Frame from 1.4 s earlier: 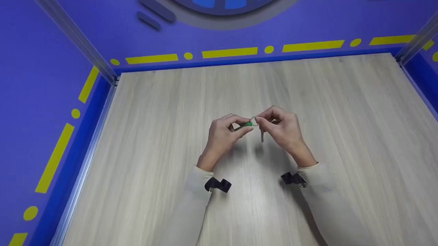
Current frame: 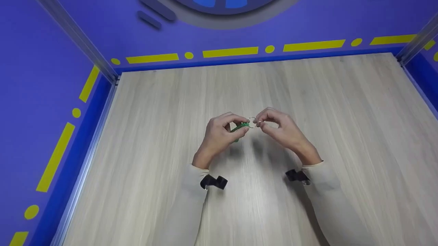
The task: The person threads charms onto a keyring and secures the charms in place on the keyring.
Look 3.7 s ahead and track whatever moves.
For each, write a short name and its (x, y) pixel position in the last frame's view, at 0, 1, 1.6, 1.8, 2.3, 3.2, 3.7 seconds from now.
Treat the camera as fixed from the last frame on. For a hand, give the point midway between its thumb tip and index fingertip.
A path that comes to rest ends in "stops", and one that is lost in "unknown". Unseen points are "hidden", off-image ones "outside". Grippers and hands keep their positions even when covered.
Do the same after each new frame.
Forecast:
left hand: (250, 128) (251, 129) (245, 127) (244, 130) (239, 131) (234, 135) (231, 132)
right hand: (261, 128) (258, 126) (259, 125) (260, 126) (263, 128) (269, 129) (272, 130)

